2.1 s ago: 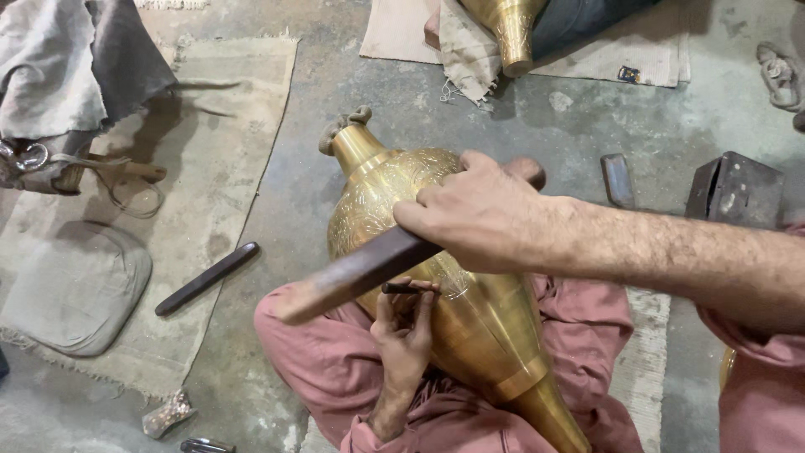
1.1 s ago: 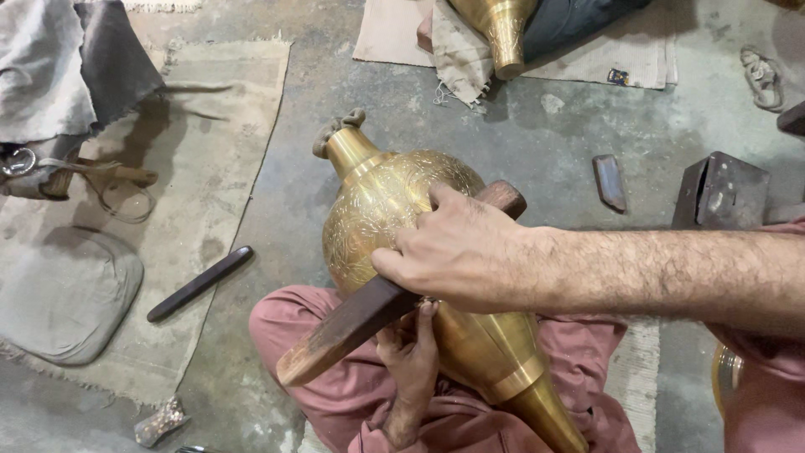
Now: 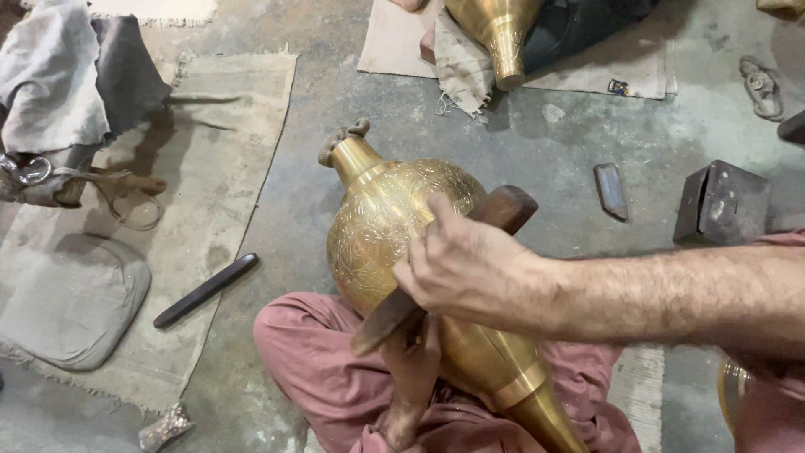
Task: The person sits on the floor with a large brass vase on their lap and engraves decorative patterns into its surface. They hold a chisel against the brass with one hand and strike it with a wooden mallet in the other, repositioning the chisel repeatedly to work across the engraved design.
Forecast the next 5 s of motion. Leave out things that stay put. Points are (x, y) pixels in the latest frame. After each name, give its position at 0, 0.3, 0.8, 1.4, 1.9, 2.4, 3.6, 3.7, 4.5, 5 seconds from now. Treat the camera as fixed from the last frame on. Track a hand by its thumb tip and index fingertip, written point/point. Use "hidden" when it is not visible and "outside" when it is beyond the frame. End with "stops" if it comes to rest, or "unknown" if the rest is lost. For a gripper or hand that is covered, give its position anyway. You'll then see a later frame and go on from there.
dark wooden mallet: (440, 271) (452, 238) (398, 244) (404, 249) (391, 244) (515, 239) (416, 225) (387, 232) (552, 280) (567, 262)
small metal chisel: hidden (405, 300) (400, 302) (411, 293) (411, 287) (366, 268) (400, 279) (396, 281) (452, 259) (449, 265)
left hand: (434, 315)/(422, 304) (425, 307)/(409, 293) (422, 304)/(407, 291) (425, 302)/(417, 291) (430, 299)/(421, 287) (387, 279)/(371, 255) (417, 284)/(407, 274) (417, 283)/(407, 276) (437, 279)/(459, 254) (426, 282)/(456, 256)
right hand: (415, 288)/(425, 269) (465, 243)/(466, 225) (444, 240)/(430, 220) (419, 241)/(423, 226) (444, 236)/(430, 222) (532, 265)/(525, 233) (417, 214)/(415, 200) (413, 215)/(410, 202) (568, 308)/(567, 267) (539, 282)/(549, 252)

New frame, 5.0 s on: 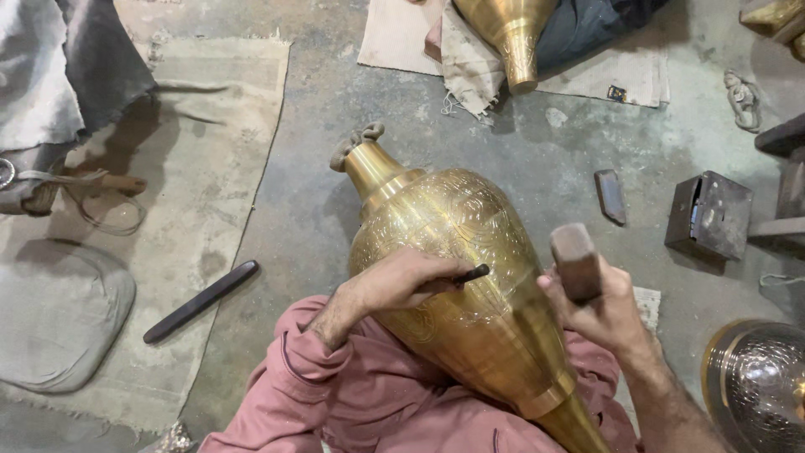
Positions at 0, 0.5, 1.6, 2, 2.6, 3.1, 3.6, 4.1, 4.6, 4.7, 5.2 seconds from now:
dark wooden mallet: (579, 271) (527, 233) (502, 224) (545, 264) (576, 340) (558, 309) (556, 307) (558, 296) (567, 282) (548, 292) (573, 329)
small metal chisel: (468, 276) (434, 267) (435, 271) (453, 275) (473, 306) (476, 290) (465, 264) (471, 269) (472, 275) (471, 276) (477, 299)
left hand: (443, 292)/(477, 268) (434, 290)/(435, 264) (432, 284)/(434, 261) (444, 291)/(464, 269) (446, 301)/(472, 301) (447, 294)/(479, 286) (452, 287)/(475, 261) (455, 287)/(483, 260) (451, 289)/(477, 271) (453, 288)/(483, 272) (449, 294)/(482, 293)
right hand: (551, 289)/(561, 261) (552, 246)/(543, 218) (522, 230)/(499, 212) (559, 278)/(561, 246) (563, 320)/(581, 310) (567, 333)/(578, 309) (570, 328)/(571, 295) (568, 313)/(573, 282) (551, 299)/(560, 275) (553, 307)/(562, 278) (547, 319)/(563, 300)

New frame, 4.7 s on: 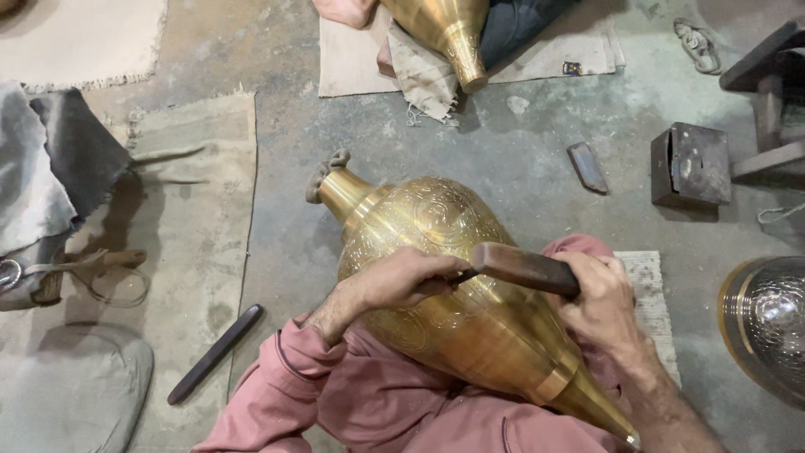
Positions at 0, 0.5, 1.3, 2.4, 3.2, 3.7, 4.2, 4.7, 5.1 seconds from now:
dark wooden mallet: (543, 274) (577, 306) (562, 292) (509, 227) (582, 246) (543, 296) (556, 321) (541, 281) (537, 231)
small metal chisel: (462, 276) (473, 296) (467, 292) (436, 264) (457, 284) (462, 303) (468, 315) (450, 253) (450, 259)
left hand: (447, 290)/(472, 269) (446, 297)/(477, 289) (439, 296)/(473, 285) (433, 289)/(435, 257) (437, 298)/(464, 278) (442, 304)/(473, 294) (442, 311)/(476, 310) (446, 278)/(456, 240) (443, 282)/(455, 247)
right hand: (553, 288)/(553, 258) (550, 301)/(560, 279) (555, 304)/(562, 278) (523, 238)/(522, 222) (545, 273)/(555, 251) (551, 285)/(558, 267) (540, 296)/(557, 279) (561, 302)/(558, 272) (539, 247)/(547, 221)

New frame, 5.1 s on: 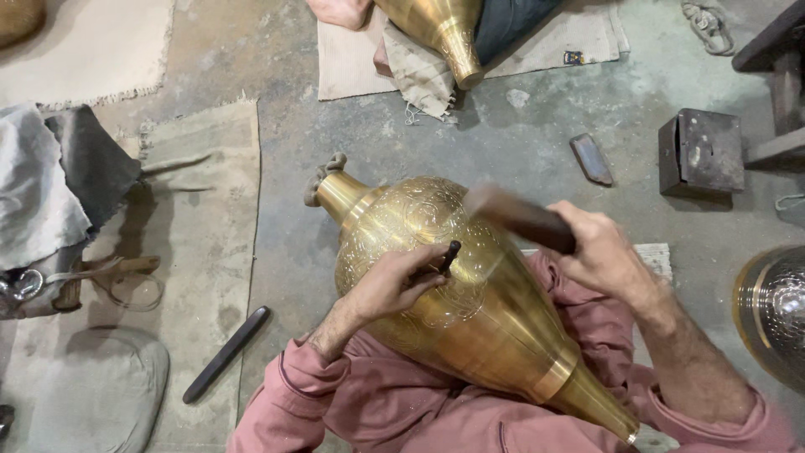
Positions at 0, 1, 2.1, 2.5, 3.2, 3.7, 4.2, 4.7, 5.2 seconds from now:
dark wooden mallet: (538, 226) (591, 262) (517, 229) (488, 192) (469, 190) (482, 209) (503, 201) (539, 244) (554, 277)
small metal chisel: (448, 258) (463, 281) (424, 260) (422, 256) (420, 258) (426, 263) (440, 258) (463, 269) (471, 289)
left hand: (442, 281)/(453, 246) (441, 289)/(468, 272) (431, 282)/(426, 251) (430, 279)/(420, 252) (432, 279)/(420, 251) (433, 280)/(420, 255) (440, 282)/(438, 250) (449, 293)/(466, 266) (446, 297)/(477, 282)
right hand: (541, 243)/(548, 216) (549, 276)/(557, 251) (541, 241)/(532, 219) (509, 219)/(498, 196) (494, 207)/(485, 187) (502, 206)/(485, 195) (513, 215)/(501, 198) (538, 261)/(548, 239) (551, 278)/(562, 263)

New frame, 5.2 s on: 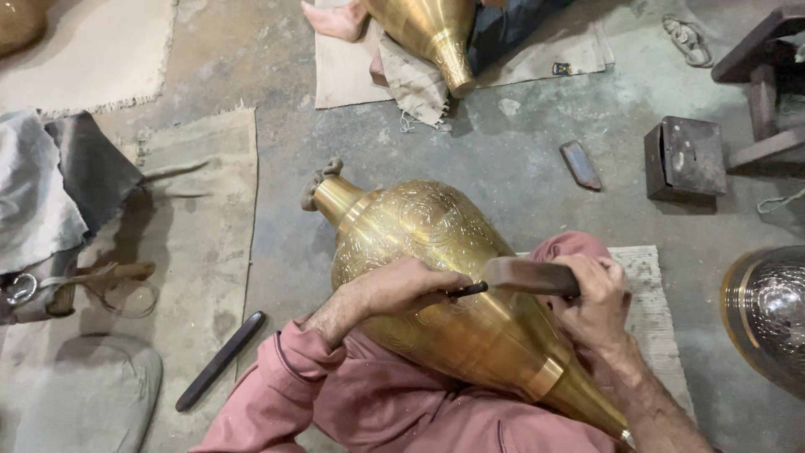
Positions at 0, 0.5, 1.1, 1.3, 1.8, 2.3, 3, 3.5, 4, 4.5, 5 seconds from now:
dark wooden mallet: (547, 279) (592, 313) (554, 291) (557, 269) (486, 209) (398, 234) (376, 242) (389, 242) (380, 240) (308, 243) (355, 249)
small metal chisel: (465, 291) (471, 304) (479, 301) (408, 266) (402, 302) (402, 296) stops
left hand: (441, 299)/(472, 284) (443, 307)/(481, 297) (443, 302)/(478, 291) (422, 283)/(418, 263) (422, 303)/(401, 289) (426, 299)/(409, 293) (422, 299)/(400, 286) stops
right hand: (543, 280)/(554, 265) (543, 298)/(554, 279) (555, 290)/(561, 270) (552, 281)/(557, 252) (505, 207)/(485, 193) (416, 229)/(400, 209) (420, 230)/(398, 217) (425, 223)/(401, 219) (419, 226)/(385, 219) (389, 250)/(322, 203) (413, 240)/(393, 218)

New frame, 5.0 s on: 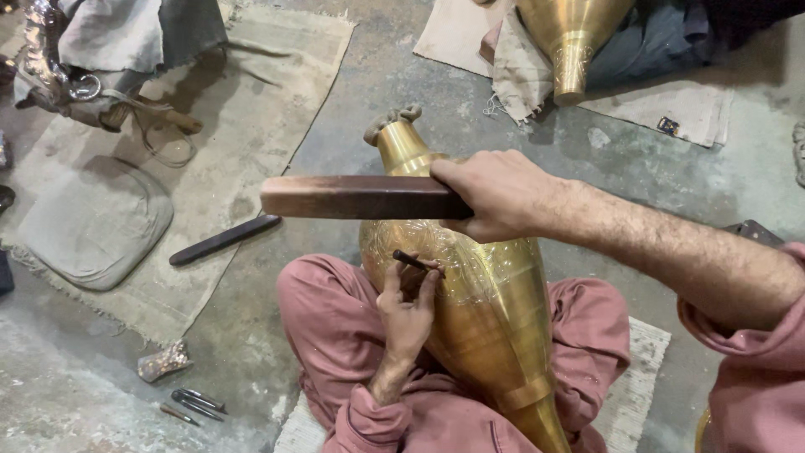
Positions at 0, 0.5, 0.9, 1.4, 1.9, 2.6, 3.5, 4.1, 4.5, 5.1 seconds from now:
dark wooden mallet: (400, 198) (400, 218) (424, 231) (423, 234) (403, 237) (380, 230) (436, 223) (445, 227) (510, 234) (547, 308)
small metal chisel: (414, 262) (412, 264) (416, 266) (412, 269) (412, 275) (409, 272) (413, 274) (426, 266) (453, 260) (480, 286)
left hand: (431, 274)/(416, 255) (431, 276)/(417, 257) (431, 278)/(418, 262) (431, 280)/(418, 265) (432, 283)/(415, 265) (428, 283)/(411, 263) (435, 283)/(422, 273) (440, 277)/(431, 266) (447, 278)/(456, 259) (450, 291)/(501, 280)
right hand: (457, 216)/(449, 186) (459, 221)/(452, 199) (462, 218)/(449, 199) (458, 219)/(452, 205) (458, 220)/(442, 203) (441, 224)/(429, 207) (478, 214)/(477, 201) (480, 219)/(478, 203) (547, 240)/(551, 223) (556, 323)/(574, 309)

